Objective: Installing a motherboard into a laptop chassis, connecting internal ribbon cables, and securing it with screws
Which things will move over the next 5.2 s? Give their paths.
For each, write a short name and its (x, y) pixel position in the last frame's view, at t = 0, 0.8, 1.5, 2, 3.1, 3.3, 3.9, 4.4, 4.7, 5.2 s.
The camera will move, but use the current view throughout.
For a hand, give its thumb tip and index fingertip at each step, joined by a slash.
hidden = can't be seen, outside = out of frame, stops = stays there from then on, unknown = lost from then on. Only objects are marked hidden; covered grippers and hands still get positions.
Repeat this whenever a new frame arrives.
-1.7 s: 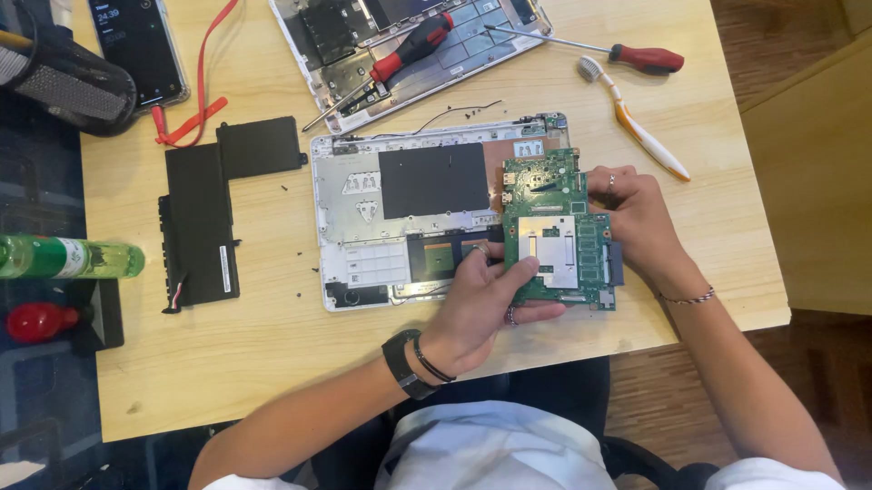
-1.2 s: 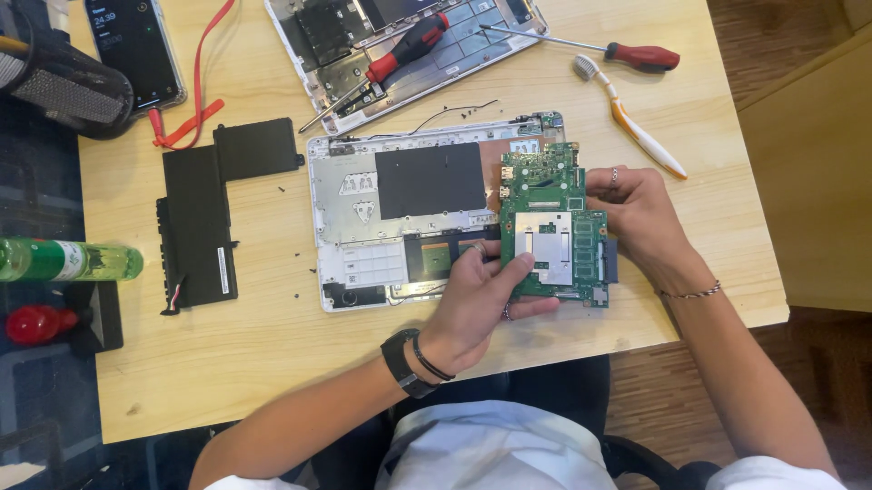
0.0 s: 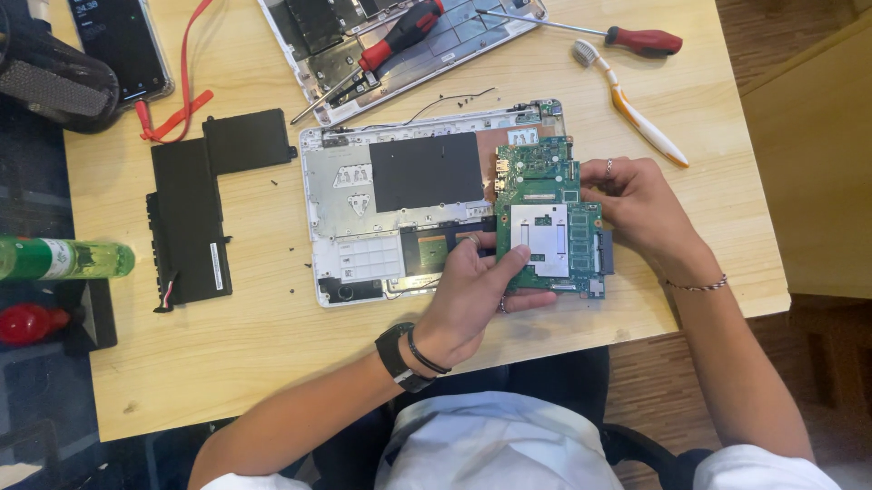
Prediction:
green laptop motherboard: (546, 219) (563, 213) (545, 159) (470, 188) (511, 168) (515, 167) (516, 171) stops
left hand: (525, 244)/(515, 241) (534, 243)/(519, 234) (463, 168)/(460, 124) (441, 164)/(435, 147) (477, 159)/(463, 139) (477, 159)/(464, 141) stops
right hand: (560, 197)/(556, 189) (548, 202)/(560, 192) (587, 197)/(564, 154) (557, 219)/(554, 171) (547, 212)/(555, 206) (551, 208)/(551, 200) (555, 218)/(545, 173) (553, 214)/(547, 167) (564, 212)/(552, 145) (582, 217)/(565, 173)

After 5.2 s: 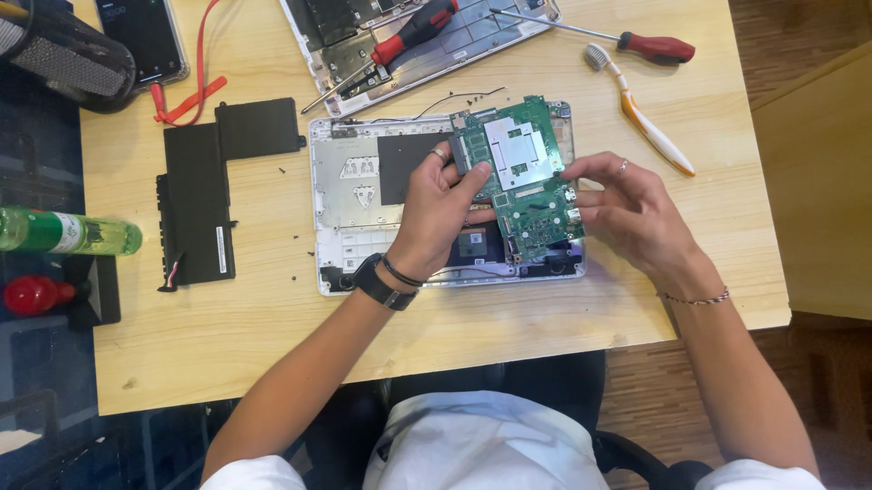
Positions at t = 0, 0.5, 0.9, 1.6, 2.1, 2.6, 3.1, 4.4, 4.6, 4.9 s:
green laptop motherboard: (520, 177) (522, 178) (524, 180) (529, 181) (530, 187) stops
left hand: (485, 164)/(475, 145) (491, 167)/(478, 143) (492, 167)/(481, 144) (501, 159)/(484, 133) (500, 170)/(470, 119) (507, 171)/(471, 136) (510, 176)/(483, 138) (528, 213)/(537, 172) (536, 248)/(544, 187) (541, 265)/(535, 212)
right hand: (585, 221)/(571, 177) (545, 222)/(544, 204) (536, 208)/(537, 200) (536, 214)/(543, 213) (533, 218)/(539, 216) (536, 213)/(535, 210) (536, 211)/(535, 202) (540, 201)/(543, 203) stops

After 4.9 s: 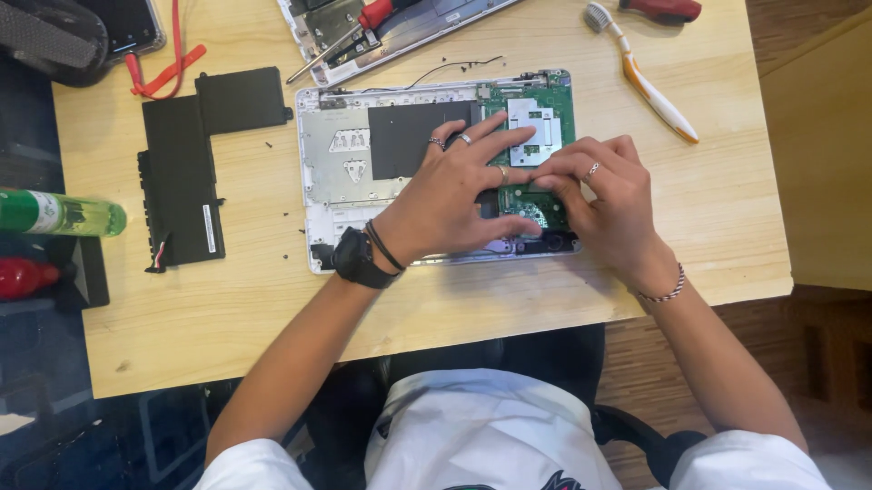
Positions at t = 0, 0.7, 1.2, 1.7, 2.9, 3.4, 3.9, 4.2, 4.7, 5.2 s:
left hand: (538, 236)/(531, 181) (526, 195)/(521, 174) (522, 193)/(518, 181) (521, 194)/(520, 185) (523, 188)/(523, 182) (522, 188)/(521, 182) (514, 175)/(518, 166) (518, 179)/(515, 173) (514, 177)/(514, 179) (501, 176)/(521, 173)
right hand: (534, 173)/(538, 173) (542, 185)/(534, 171) (543, 193)/(539, 176) (540, 193)/(537, 187) (540, 183)/(547, 171) (553, 179)/(547, 168) (557, 175)/(551, 163) (552, 177)/(549, 164) (557, 187)/(545, 163) (559, 189)/(548, 168)

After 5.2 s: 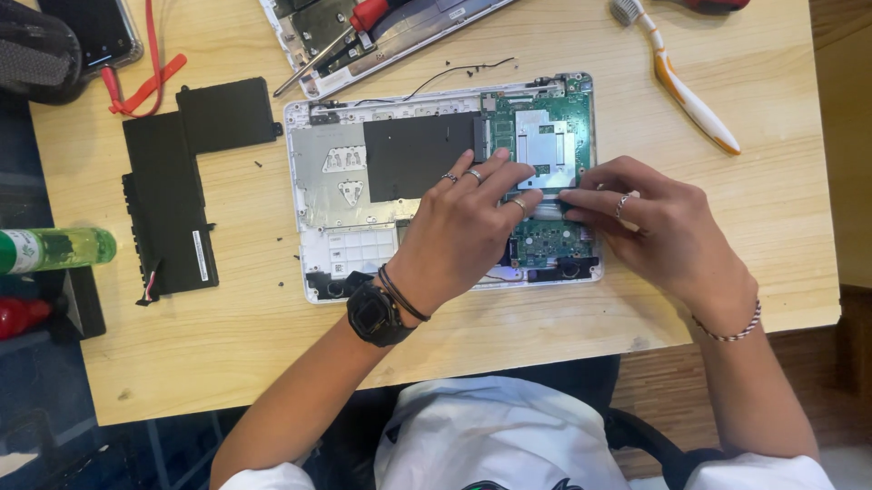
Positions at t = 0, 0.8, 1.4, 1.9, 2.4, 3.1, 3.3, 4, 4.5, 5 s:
left hand: (510, 201)/(533, 197) (526, 220)/(525, 213) (512, 212)/(529, 192) (517, 210)/(531, 190) (518, 210)/(529, 191) (518, 209)/(531, 191) (520, 207)/(530, 181) stops
right hand: (576, 218)/(564, 197) (574, 213)/(573, 208) (543, 206)/(564, 207) (542, 208)/(574, 201) (543, 208)/(564, 207) (541, 211)/(567, 207) (545, 212)/(566, 207) (540, 211)/(572, 208) (539, 210)/(570, 198) (542, 201)/(568, 199)

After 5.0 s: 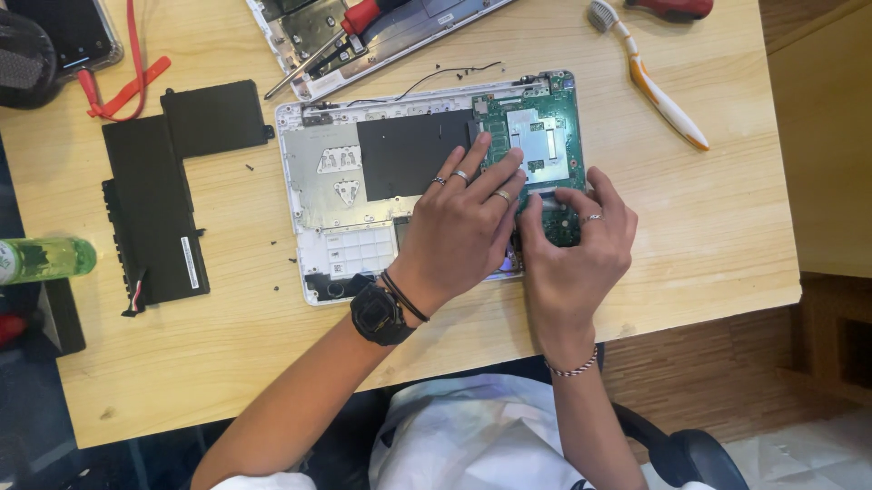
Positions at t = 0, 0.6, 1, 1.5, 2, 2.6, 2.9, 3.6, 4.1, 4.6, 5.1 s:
right hand: (535, 196)/(560, 193) (530, 205)/(557, 197) (533, 215)/(551, 200) (529, 221)/(548, 197) (527, 229)/(550, 196) (527, 228)/(548, 193) (524, 232)/(543, 194) (526, 227)/(532, 192) (526, 227)/(531, 199) (524, 233)/(539, 193) (559, 224)/(534, 200)

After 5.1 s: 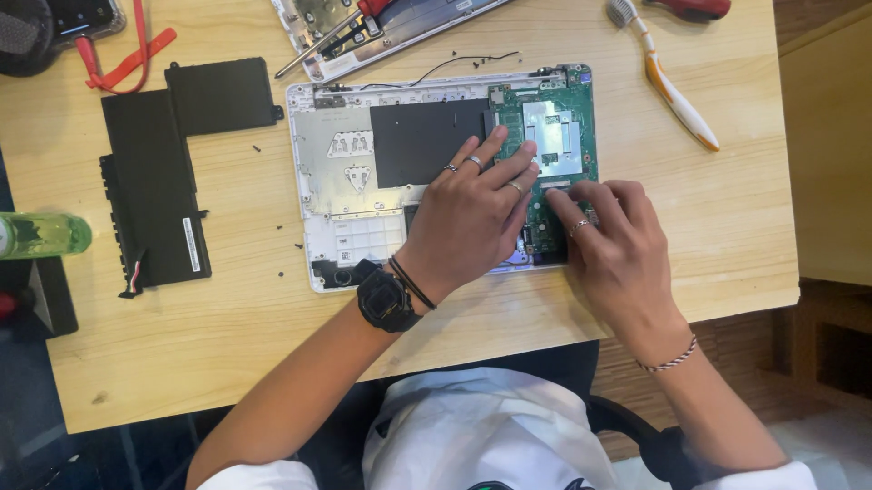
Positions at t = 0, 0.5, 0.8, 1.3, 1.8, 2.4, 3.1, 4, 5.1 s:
right hand: (571, 218)/(547, 193) (559, 199)/(551, 186) (559, 200)/(555, 189) (563, 197)/(559, 186) (565, 201)/(563, 192) (562, 202)/(559, 191) (558, 208)/(566, 209) (572, 209)/(569, 214) (560, 220)/(557, 179)

